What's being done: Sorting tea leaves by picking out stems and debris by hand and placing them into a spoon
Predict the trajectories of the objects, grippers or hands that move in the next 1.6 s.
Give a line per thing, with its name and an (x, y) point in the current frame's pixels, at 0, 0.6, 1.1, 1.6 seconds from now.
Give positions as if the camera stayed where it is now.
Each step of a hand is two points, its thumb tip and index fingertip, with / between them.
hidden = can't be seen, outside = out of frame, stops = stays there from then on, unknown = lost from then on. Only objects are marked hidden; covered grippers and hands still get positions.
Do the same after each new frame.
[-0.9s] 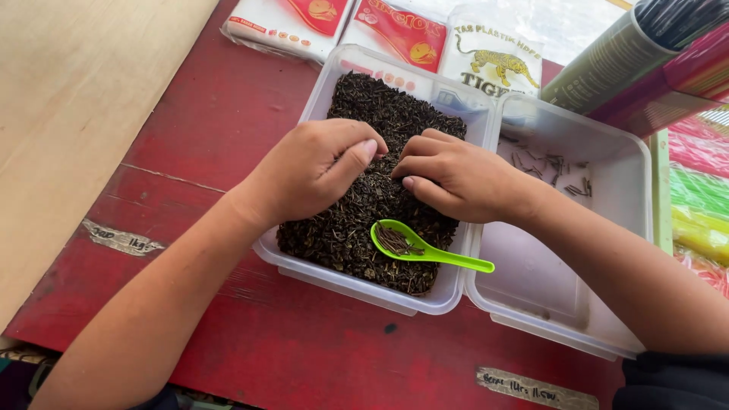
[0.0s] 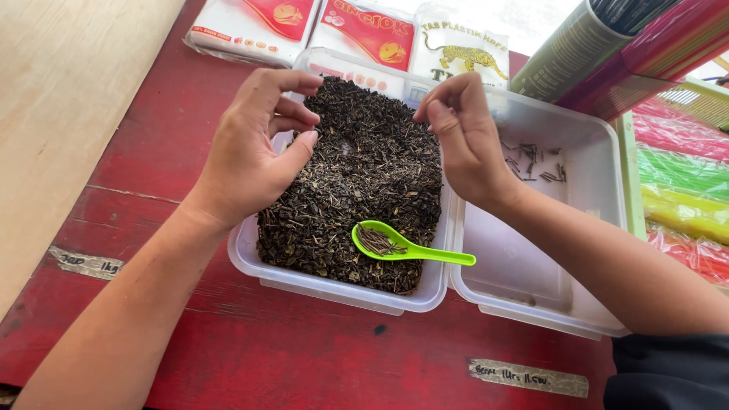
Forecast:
left hand: (312, 131)/(317, 88) (309, 137)/(328, 111) (313, 134)/(323, 120) (313, 132)/(321, 120)
right hand: (434, 107)/(431, 109) (431, 108)/(424, 110) (424, 111)/(420, 115) (424, 114)/(419, 120)

